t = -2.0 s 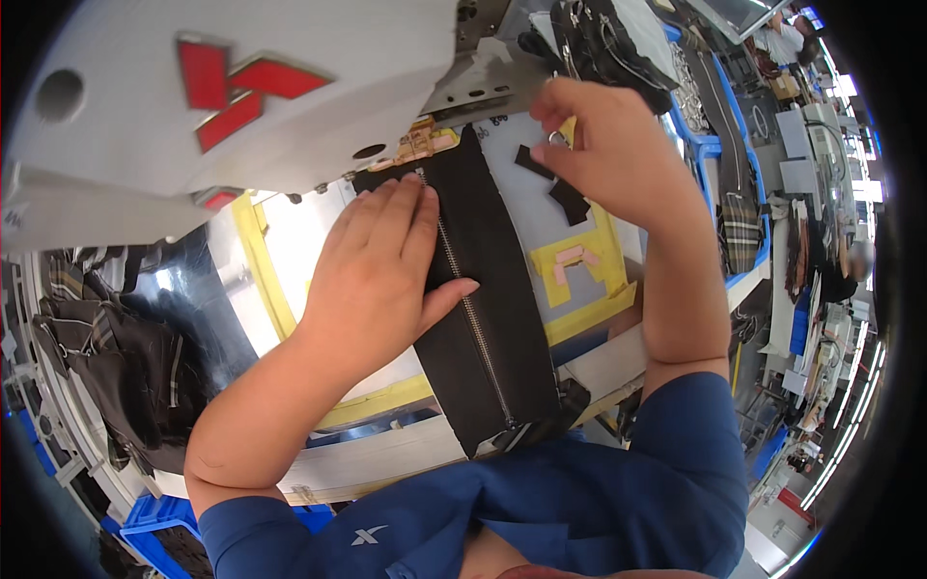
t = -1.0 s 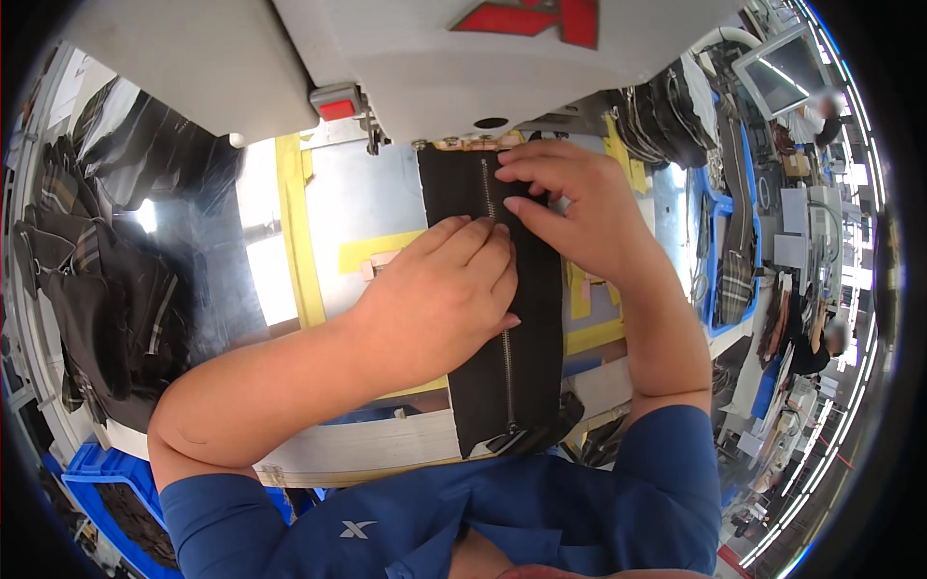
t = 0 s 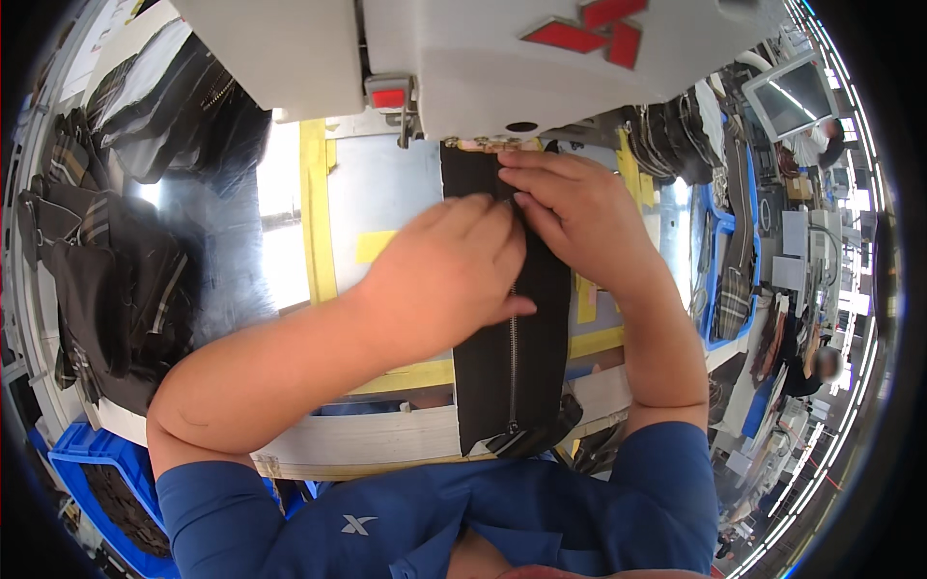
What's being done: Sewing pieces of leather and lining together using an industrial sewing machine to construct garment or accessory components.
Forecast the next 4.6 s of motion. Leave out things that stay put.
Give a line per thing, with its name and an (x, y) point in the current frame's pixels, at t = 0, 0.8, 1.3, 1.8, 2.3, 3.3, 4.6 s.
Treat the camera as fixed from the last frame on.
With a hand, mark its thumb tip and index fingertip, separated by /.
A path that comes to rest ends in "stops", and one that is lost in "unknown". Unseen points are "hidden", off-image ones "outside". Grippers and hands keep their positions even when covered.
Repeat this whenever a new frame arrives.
long dark zippered panel with plaid end: (513, 307) (506, 300) (499, 300) (477, 303) (472, 303) (454, 298) (511, 307)
small black leather tab: (505, 181) (501, 175) (498, 174) (472, 160) (466, 164) (457, 160) (511, 180)
left hand: (507, 306)/(513, 233) (477, 256)/(492, 189) (474, 250)/(484, 187) (462, 240)/(457, 174) (456, 247)/(451, 175) (438, 242)/(436, 168) (497, 285)/(504, 209)
right hand: (526, 199)/(507, 172) (538, 211)/(510, 193) (537, 206)/(504, 186) (514, 188)/(480, 173) (505, 190)/(476, 178) (551, 189)/(536, 168) (551, 200)/(540, 184)

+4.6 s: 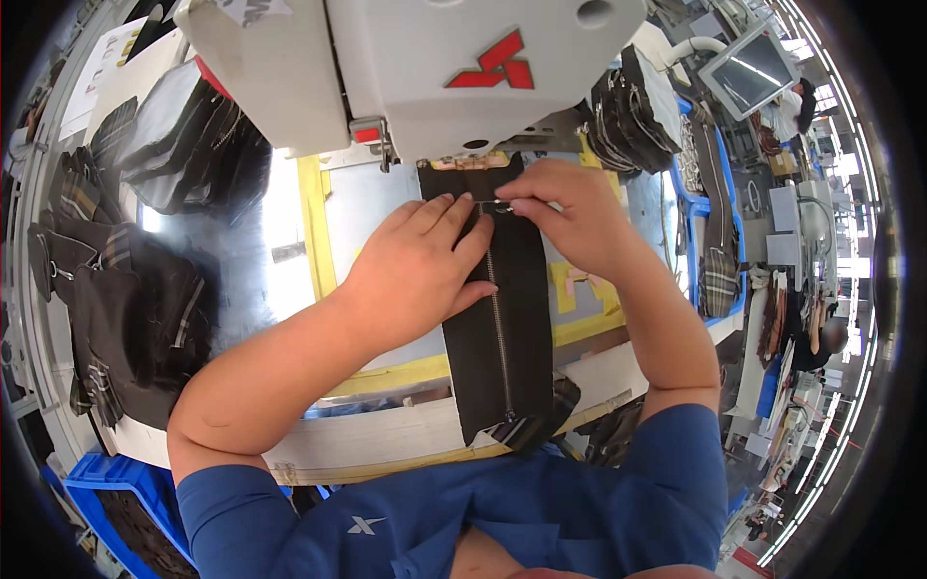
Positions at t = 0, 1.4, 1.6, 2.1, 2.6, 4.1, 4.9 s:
long dark zippered panel with plaid end: (495, 304) (499, 298) (495, 295) (496, 300) (497, 299) (460, 304) (462, 312)
metal D-ring: (497, 207) hidden (484, 188) (482, 197) (479, 196) hidden hidden
left hand: (482, 286)/(480, 217) (479, 288)/(476, 200) (478, 288)/(475, 198) (478, 284)/(475, 199) (469, 274)/(469, 198) (451, 256)/(436, 193) (455, 277)/(431, 178)
right hand: (522, 205)/(511, 192) (493, 172)/(493, 169) (502, 184)/(496, 172) (503, 210)/(486, 183) (497, 202)/(489, 182) (460, 213)/(453, 186) (445, 239)/(449, 177)

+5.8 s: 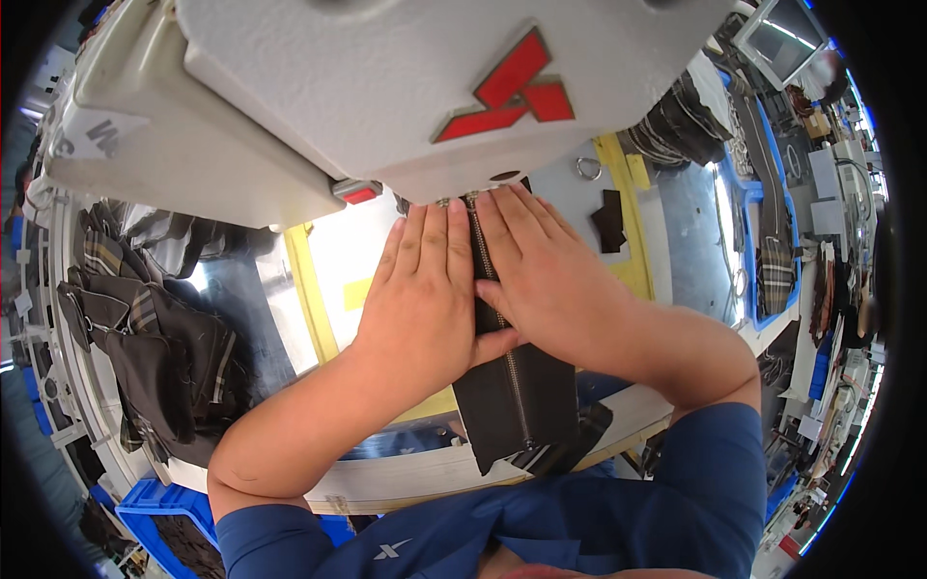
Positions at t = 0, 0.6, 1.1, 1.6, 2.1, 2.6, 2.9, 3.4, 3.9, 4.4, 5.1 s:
long dark zippered panel with plaid end: (504, 336) (507, 339) (506, 338) (510, 337) (513, 332) (517, 322) (513, 329) (504, 325) (493, 324) (513, 344) (513, 344)
small dark pouch with gray lining: (151, 177) (151, 177) (151, 177) (151, 177) (151, 177) (151, 177) (151, 177) (159, 169) (125, 182) (482, 353) (489, 319)
left hand: (506, 326)/(453, 208) (502, 324)/(454, 206) (499, 318)/(454, 202) (500, 315)/(460, 199) (521, 308)/(462, 196) (526, 297)/(468, 190) (522, 301)/(463, 194) (218, 246)/(188, 207) (66, 215)/(78, 218) (513, 420)/(475, 440) (441, 264)/(435, 242)

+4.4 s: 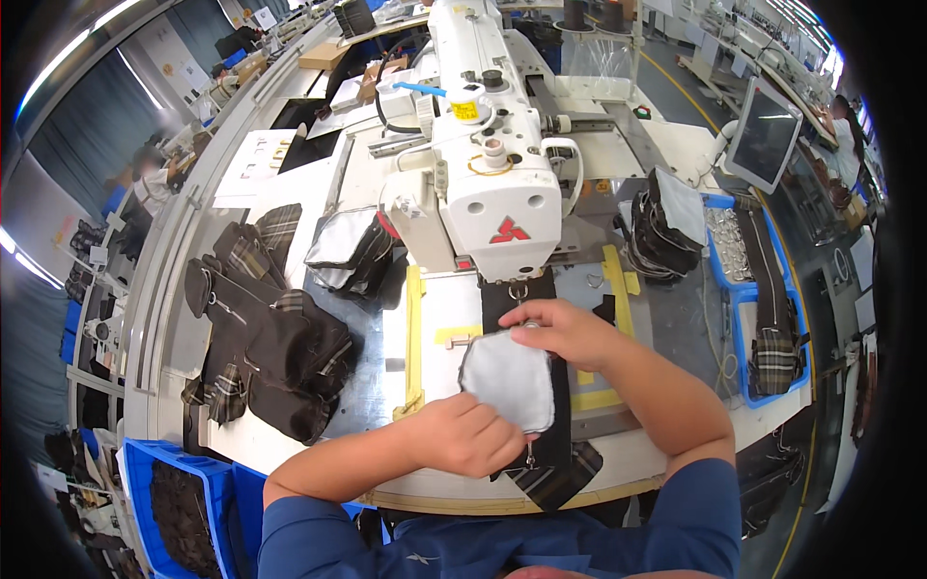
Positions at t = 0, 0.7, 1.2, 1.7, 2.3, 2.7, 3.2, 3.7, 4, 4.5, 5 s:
small dark pouch with gray lining: (508, 379) (522, 371) (523, 380) (523, 387) (533, 336) (526, 338) (503, 333) (508, 328) (523, 335) (531, 328) (543, 323)
left hand: (520, 429)/(491, 431) (496, 329)/(495, 315) (492, 336)/(492, 325) (504, 342)/(501, 334) (503, 295)/(483, 306) (495, 290)/(479, 280) (489, 283)/(484, 265) (490, 284)/(481, 266) (489, 299)/(481, 277) (497, 295)/(488, 274) (508, 296)/(496, 274)
right hand: (515, 332)/(502, 329) (532, 326)/(534, 316) (530, 335)/(531, 325) (525, 338)/(528, 330) (532, 289)/(545, 292) (530, 280)/(541, 283) (522, 282)/(539, 282) (520, 280)/(533, 274) (526, 282)/(534, 279) (531, 284)/(543, 282) (542, 282)/(541, 273)

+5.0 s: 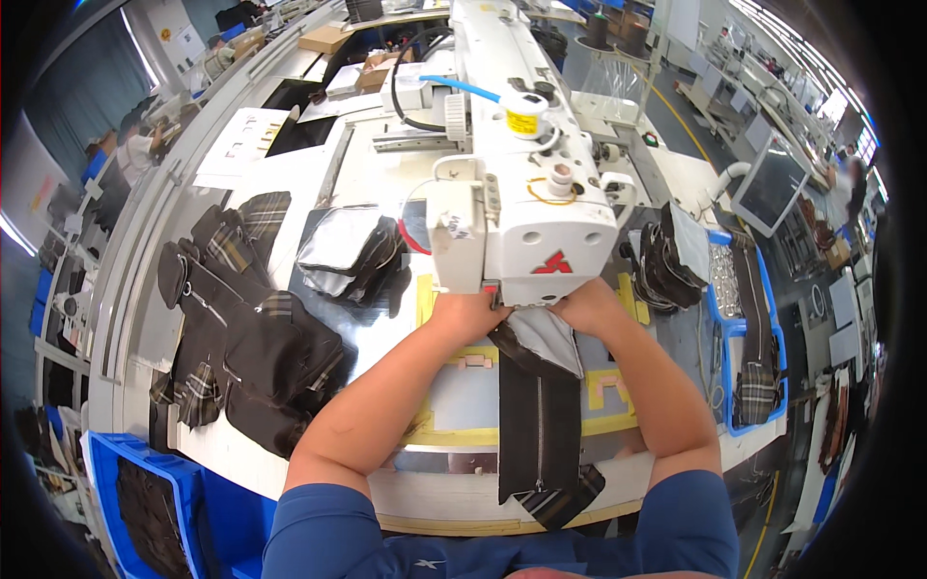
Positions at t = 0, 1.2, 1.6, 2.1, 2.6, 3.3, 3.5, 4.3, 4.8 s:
long dark zippered panel with plaid end: (540, 402) (540, 401) (547, 400) (543, 405) (541, 412) (529, 410) stops
left hand: (510, 312)/(498, 287) (508, 315)/(501, 287) (509, 313)/(501, 285) (499, 327)/(485, 314) (514, 382)/(534, 350) (502, 378)/(517, 347) (496, 381)/(511, 351) (493, 388)/(502, 351) (493, 388)/(501, 353)
right hand: (545, 300)/(544, 291) (551, 299)/(546, 280) (554, 301)/(556, 292) (548, 300)/(546, 285) (549, 302)/(563, 309) (541, 299)/(538, 280) (536, 302)/(532, 280) (543, 305)/(544, 300) (541, 301)/(537, 289)

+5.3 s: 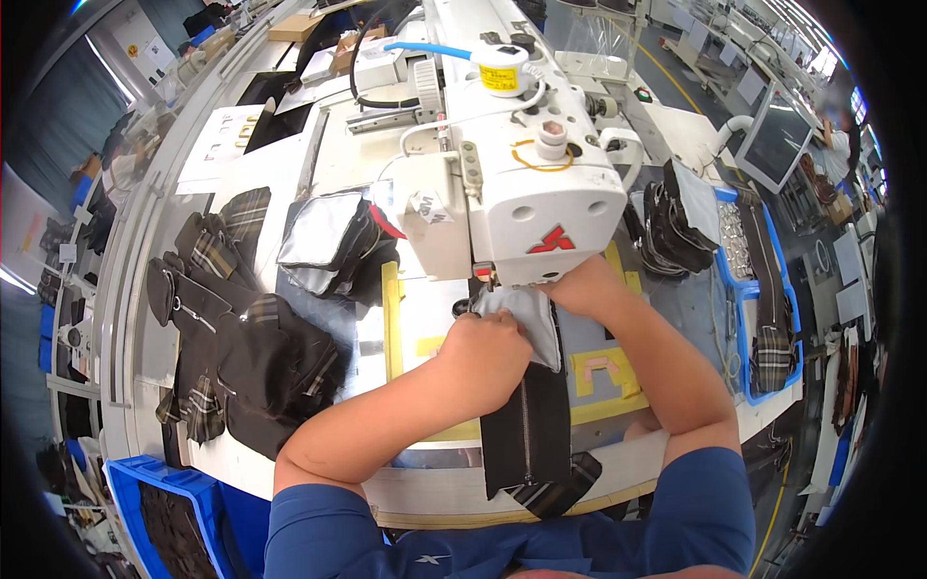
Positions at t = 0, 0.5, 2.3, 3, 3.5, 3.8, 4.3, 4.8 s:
long dark zippered panel with plaid end: (524, 402) (542, 401) (520, 379) (491, 403) (585, 489) (612, 530) (488, 356) (368, 338)
metal D-ring: hidden hidden hidden hidden hidden hidden (529, 516) (478, 495)
small dark pouch with gray lining: (524, 323) (543, 319) hidden hidden (496, 417) (515, 461) (545, 532) (496, 541)
left hand: (495, 371)/(502, 335) (514, 382)/(535, 329) (474, 423)/(493, 434) (389, 437)/(337, 415) (351, 374)/(328, 292) (539, 521)/(547, 482) (471, 437)/(484, 263) (292, 342)/(282, 249)
right hand: (534, 278)/(528, 253) (556, 274)/(561, 273) (571, 442)/(573, 443) (550, 476)/(582, 335) (545, 488)/(557, 448) (610, 529)/(602, 497) (529, 508)/(506, 445) (504, 487)/(492, 454)

